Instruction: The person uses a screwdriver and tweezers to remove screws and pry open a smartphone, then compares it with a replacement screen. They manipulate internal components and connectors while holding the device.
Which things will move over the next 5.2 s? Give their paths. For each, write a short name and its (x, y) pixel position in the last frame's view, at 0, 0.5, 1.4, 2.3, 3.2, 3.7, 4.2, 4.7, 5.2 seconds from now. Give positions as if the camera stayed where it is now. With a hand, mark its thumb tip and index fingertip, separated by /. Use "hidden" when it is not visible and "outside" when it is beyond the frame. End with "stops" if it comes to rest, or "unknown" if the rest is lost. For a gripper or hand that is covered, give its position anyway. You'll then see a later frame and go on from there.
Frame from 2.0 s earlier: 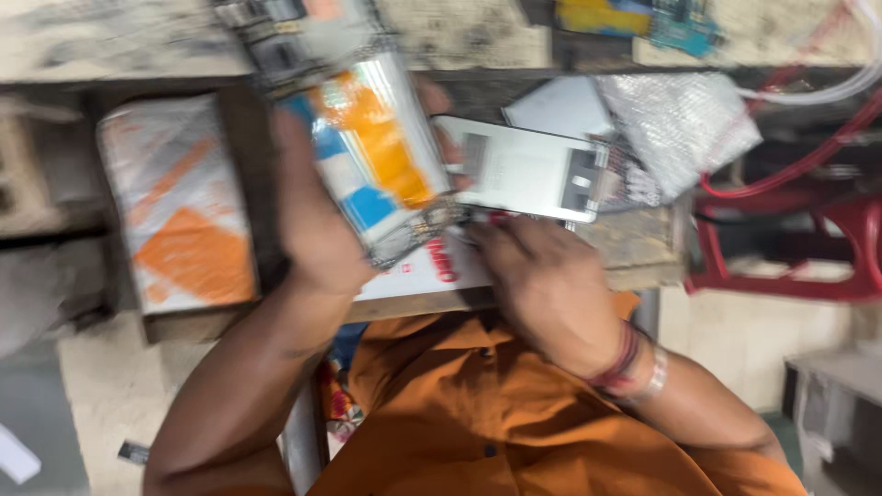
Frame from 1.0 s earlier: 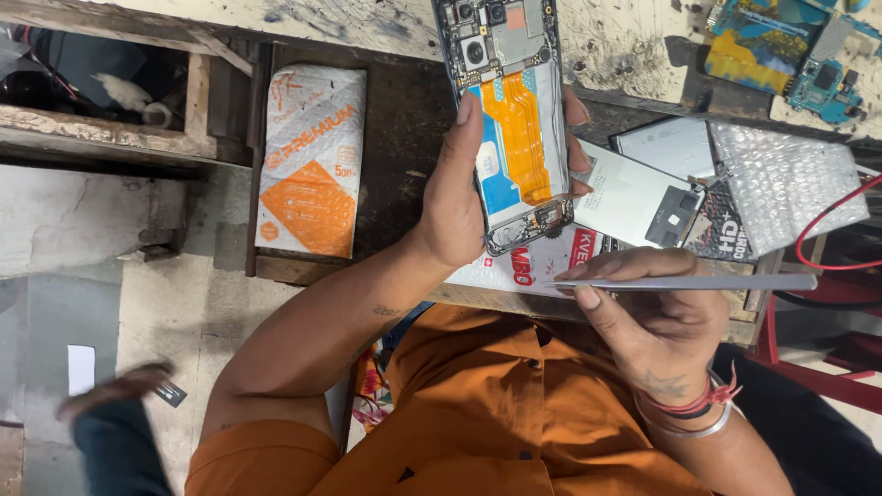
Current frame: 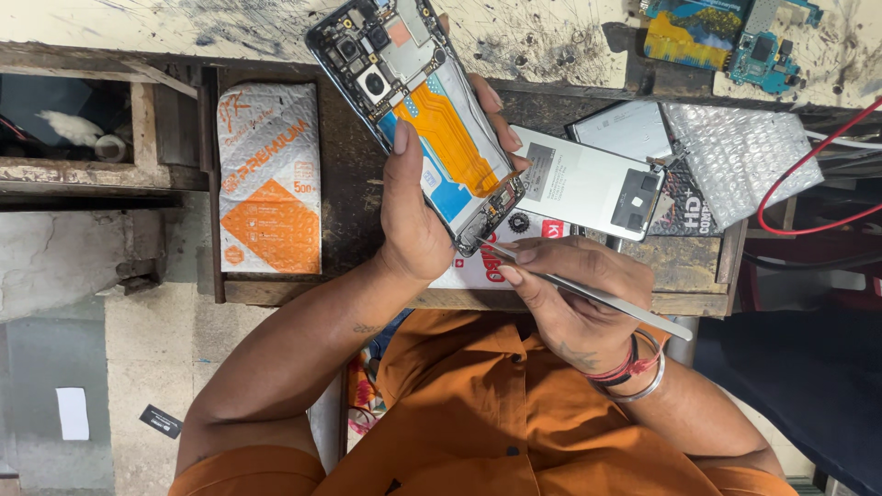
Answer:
opened smartphone frame: (418, 121) (405, 116) (441, 150) (445, 147) (454, 143) (482, 151) (509, 160) (518, 162) (522, 166)
metal tweezers: (586, 291) (568, 328) (601, 356) (643, 298) (647, 250) (621, 315) (573, 289) (563, 281) (573, 280)
left hand: (391, 132)/(477, 100) (377, 135)/(456, 89) (405, 165)/(450, 84) (413, 155)/(462, 83) (422, 153)/(486, 81) (458, 156)/(517, 95) (481, 160)/(555, 142) (485, 160)/(559, 153) (487, 160)/(566, 150)
right hand: (506, 268)/(528, 256) (496, 285)/(499, 273) (523, 303)/(545, 297) (587, 294)/(592, 271) (600, 250)/(583, 244) (571, 269)/(574, 255) (576, 277)/(559, 242) (570, 282)/(564, 246) (573, 276)/(571, 251)

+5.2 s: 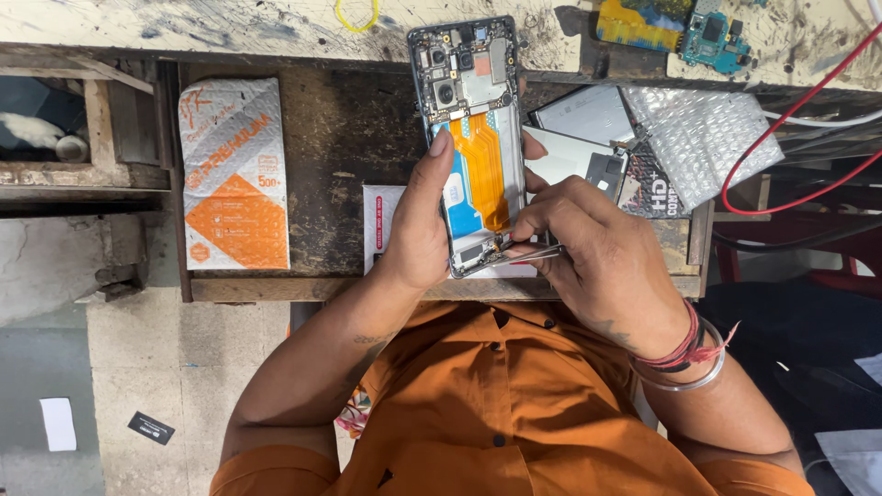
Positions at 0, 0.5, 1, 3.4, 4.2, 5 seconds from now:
opened smartphone frame: (470, 145) (466, 144) (474, 145) (394, 144) (392, 145) (396, 153)
metal tweezers: (524, 256) (532, 264) (511, 290) (649, 159) stops
Meetoo replacement screen: (573, 163) (573, 163) (573, 163) (573, 163) (534, 146) (665, 163)
left hand: (434, 139)/(514, 129) (433, 153)/(507, 115) (526, 154)/(396, 50) (376, 127)/(405, 7) (364, 131)/(400, 4) (389, 176)/outside
right hand: (529, 254)/(523, 228) (510, 266)/(528, 236) (548, 266)/(531, 238) unknown

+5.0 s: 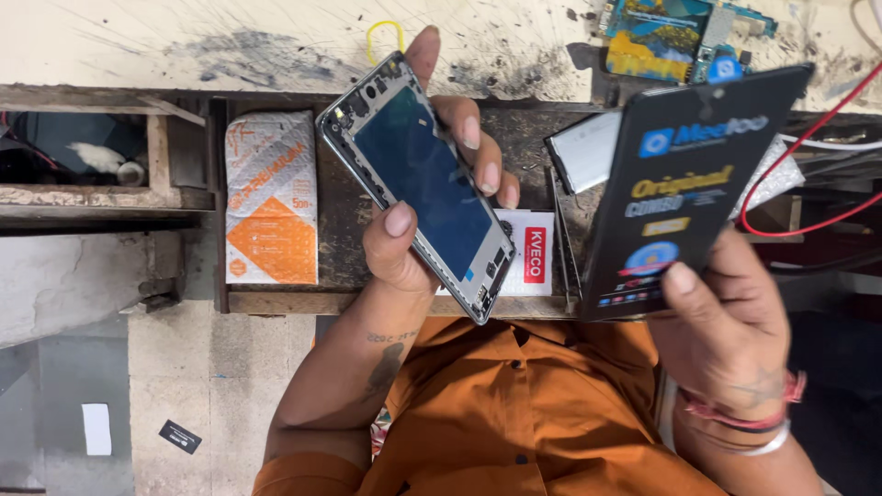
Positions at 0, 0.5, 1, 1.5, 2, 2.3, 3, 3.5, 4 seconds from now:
opened smartphone frame: (416, 186) (434, 186) (438, 181) (449, 176) (464, 163) (475, 169) (485, 166) stops
Meetoo replacement screen: (675, 193) (613, 203) (587, 226) (581, 207) (574, 184) (564, 174) (568, 178) (567, 173) (552, 172)
left hand: (409, 210)/(425, 48) (449, 215)/(426, 55) (463, 219)/(426, 61) (487, 221)/(432, 64) (503, 217)/(445, 58) (516, 213)/(449, 70) (524, 210)/(452, 64) (522, 216)/(456, 72) (518, 217)/(464, 73)
right hand: (678, 271)/(661, 228) (615, 288)/(612, 250) (603, 296)/(601, 258) (609, 281)/(603, 245) (611, 253)/(591, 210) (605, 241)/(585, 196) (616, 249)/(601, 204) (614, 242)/(594, 201) (596, 230)/(574, 198)

